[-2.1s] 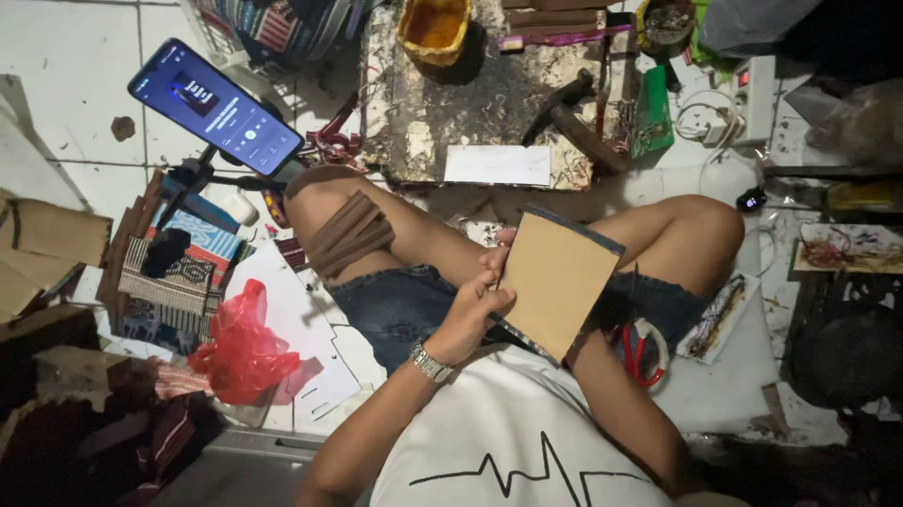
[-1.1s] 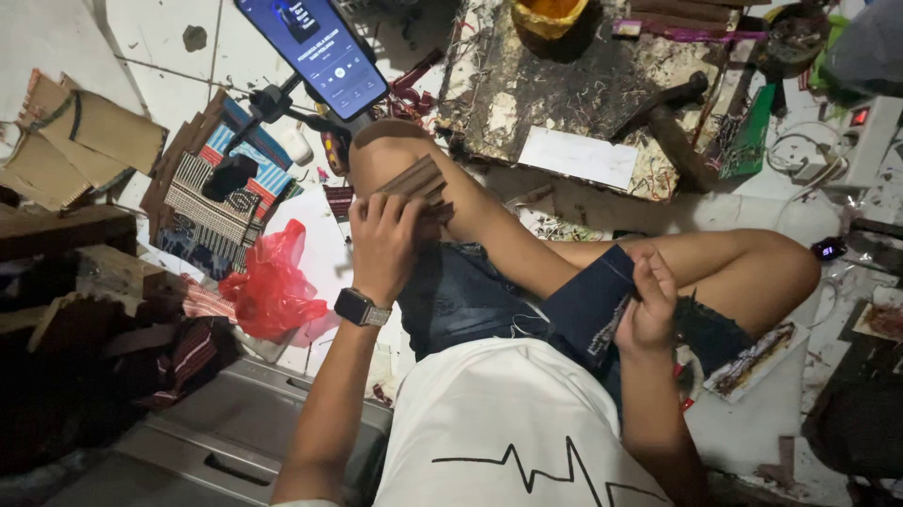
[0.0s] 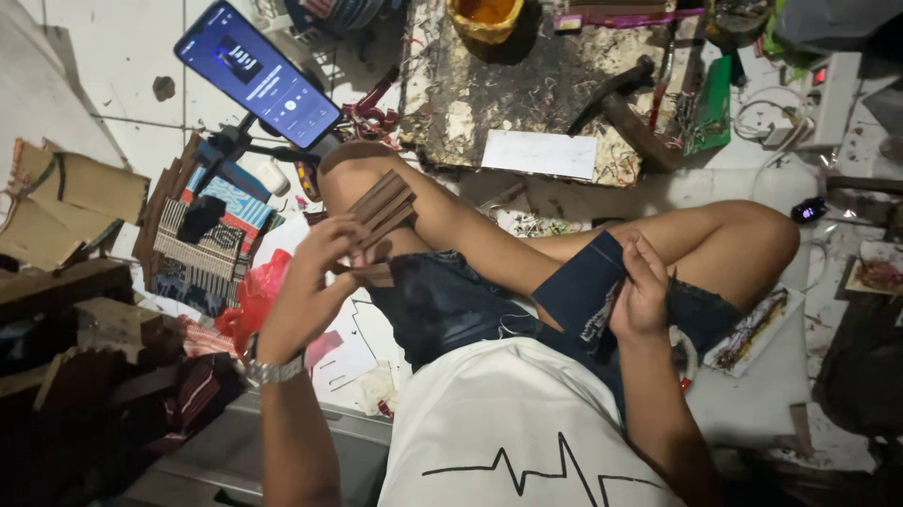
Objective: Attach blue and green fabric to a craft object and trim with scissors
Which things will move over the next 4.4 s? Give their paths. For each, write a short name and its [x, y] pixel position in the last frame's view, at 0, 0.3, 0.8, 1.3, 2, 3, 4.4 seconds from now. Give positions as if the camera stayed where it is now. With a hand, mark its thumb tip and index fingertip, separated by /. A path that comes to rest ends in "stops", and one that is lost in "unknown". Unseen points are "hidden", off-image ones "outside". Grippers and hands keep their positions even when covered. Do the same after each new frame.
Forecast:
navy patterned fabric panel with tan backing: [584, 292] [594, 292] [609, 300] [602, 297] [609, 299] [602, 299] [601, 299]
brown strip: [367, 273] [399, 230] [540, 153] [537, 175] [551, 162] [542, 149] [548, 151]
left hand: [354, 277]/[364, 270] [403, 239]/[397, 222] [536, 159]/[512, 156] [524, 192]/[505, 182] [555, 170]/[526, 168] [559, 195]/[564, 155] [558, 195]/[556, 151]
right hand: [630, 243]/[621, 249] [642, 247]/[631, 252] [662, 262]/[654, 264] [656, 257]/[647, 264] [663, 263]/[654, 266] [663, 263]/[651, 265] [657, 264]/[643, 266]

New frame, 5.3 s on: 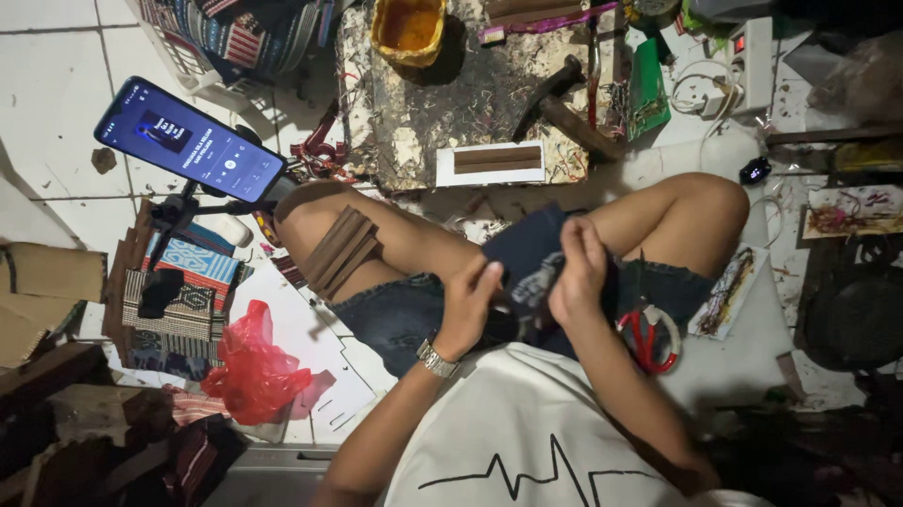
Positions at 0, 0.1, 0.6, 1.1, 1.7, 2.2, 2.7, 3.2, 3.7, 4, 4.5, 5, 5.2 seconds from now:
navy patterned fabric panel with tan backing: [528, 256] [500, 257] [500, 230] [498, 223] [495, 210] [494, 207] [493, 207] [492, 206] [491, 204] [491, 204] [490, 204] [480, 203] [477, 204]
left hand: [494, 266]/[504, 273] [476, 243]/[483, 239] [460, 206]/[465, 202] [461, 194]/[461, 191] stops
right hand: [573, 226]/[571, 225] [542, 229]/[546, 229] [534, 205]/[540, 199] [530, 193]/[536, 194] [532, 182]/[535, 189] [531, 178]/[534, 186] [531, 178]/[535, 187] [529, 176]/[535, 186] [525, 174]/[542, 182] [522, 170]/[527, 162] [525, 171]/[520, 160] [480, 191]/[472, 164] [477, 191]/[458, 165]

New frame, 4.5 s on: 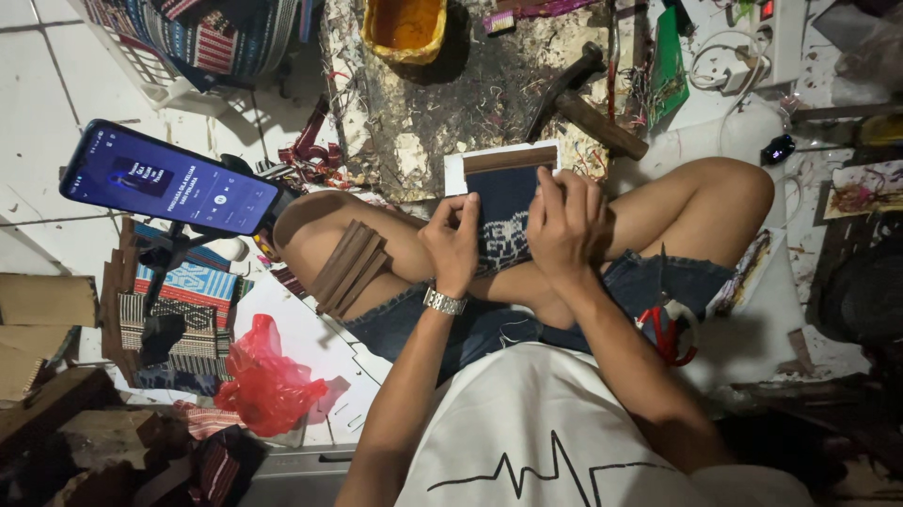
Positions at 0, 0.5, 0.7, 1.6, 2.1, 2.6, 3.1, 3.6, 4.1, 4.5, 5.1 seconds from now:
hammer with wooden handle: [584, 110] [584, 110] [584, 110] [584, 110] [594, 106] [589, 186] [566, 184] [541, 195] [526, 188] [513, 194] [495, 196]
left hand: [471, 197]/[473, 202] [471, 197]/[473, 200] [471, 198]/[473, 199] [474, 199]/[474, 204] [500, 227]/[497, 234] [496, 223]/[494, 241] [493, 223]/[493, 236] [489, 225]/[494, 231] stops
right hand: [544, 182]/[539, 171] [496, 204]/[487, 176] [492, 204]/[472, 178] [537, 203]/[541, 167] [589, 128]/[601, 109] [581, 208]/[584, 224] [560, 195]/[575, 174] [533, 210]/[551, 191] [521, 205]/[532, 184] [506, 213]/[518, 184] [487, 211]/[497, 181]

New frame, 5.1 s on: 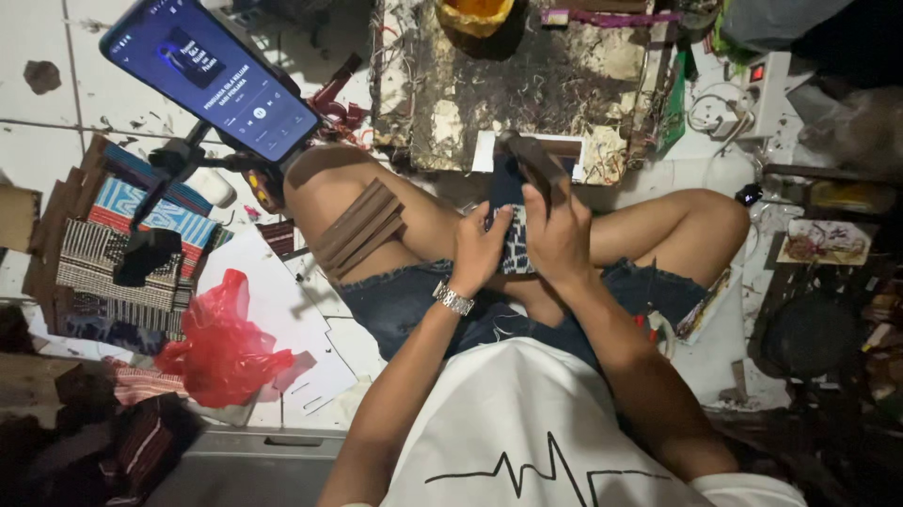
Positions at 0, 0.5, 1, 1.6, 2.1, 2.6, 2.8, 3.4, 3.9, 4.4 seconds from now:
navy patterned fabric panel with tan backing: [514, 214] [522, 215] [528, 214] [528, 207] [584, 203] [568, 249] [582, 246] [665, 285] [645, 283] [625, 271]
brown strip: [539, 148] [537, 148] [539, 146] [541, 149] [603, 160] [595, 203] [611, 197] [706, 256] [680, 247] [659, 229]
hammer with wooden handle: [536, 169] [554, 181] [591, 187] [650, 197] [657, 207] [601, 129] [603, 139] stops
left hand: [504, 212]/[503, 219] [506, 209]/[509, 212] [509, 207]/[508, 213] [505, 196]/[505, 204] [570, 222]/[566, 211] [531, 254]/[542, 252] [542, 252]/[551, 251] [661, 261]/[648, 280] [652, 257]/[637, 273] [590, 245]/[586, 240]
right hand: [527, 182]/[540, 156] [548, 195]/[564, 169] [589, 194]/[596, 183] [644, 212]/[646, 194] [654, 220]/[667, 206] [617, 163]/[612, 144] [629, 240]/[630, 199] [705, 256]/[700, 251] [701, 254]/[692, 264] [683, 242]/[674, 247]

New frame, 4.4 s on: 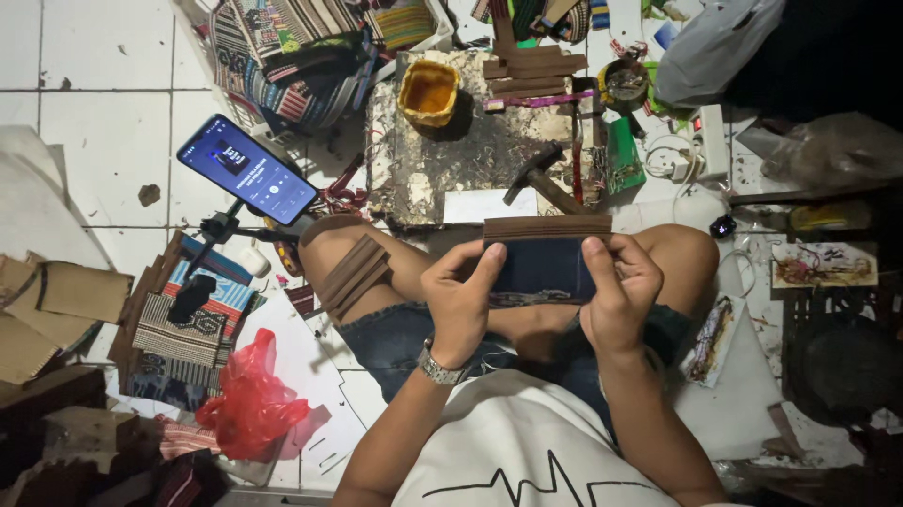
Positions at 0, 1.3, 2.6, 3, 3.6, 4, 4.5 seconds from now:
navy patterned fabric panel with tan backing: [542, 270] [525, 281] [517, 279] [513, 268] [480, 261] [473, 285] [108, 406]
brown strip: [547, 227] [525, 256] [518, 245] [521, 234] [439, 239] [471, 237] [57, 375]
left hand: [500, 247]/[497, 244] [532, 259]/[522, 262] [487, 259]/[487, 263] [462, 256]/[450, 231] [402, 288]/[468, 255] [414, 326]/[362, 278] [125, 461]/[95, 459]
right hand: [593, 245]/[589, 251] [545, 265]/[547, 256] [564, 258]/[564, 277] [555, 258]/[554, 272] [454, 318]/[446, 273] [492, 299]/[498, 298] [326, 368]/[301, 331]

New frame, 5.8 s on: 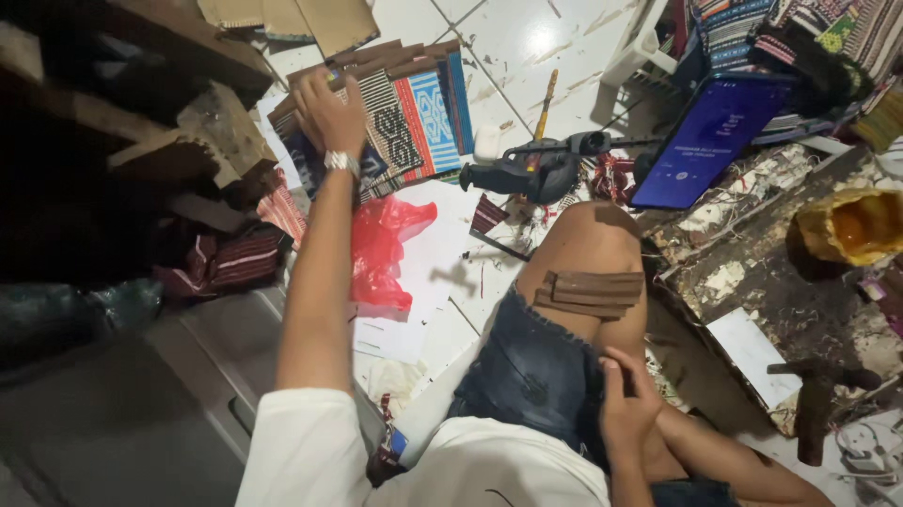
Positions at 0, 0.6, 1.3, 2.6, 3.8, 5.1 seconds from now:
navy patterned fabric panel with tan backing: [327, 152] [350, 173] stops
brown strip: [303, 96] [295, 112] stops
second navy patterned fabric panel with tan backing: [336, 20] outside [428, 77] [681, 454] [700, 466] outside
second brown strip: hidden hidden hidden [616, 327] [632, 331] [738, 459]
left hand: [348, 75]/[331, 73] [324, 23]/[307, 29] [369, 175]/[354, 107] [607, 313]/[624, 299] [616, 343]/[618, 318] [744, 500]/[731, 482]
right hand: [614, 361]/[607, 352] [611, 350]/[600, 341] [686, 405]/[676, 391] [696, 450]/[689, 448] [710, 450]/[701, 455] [771, 497]/[769, 492]

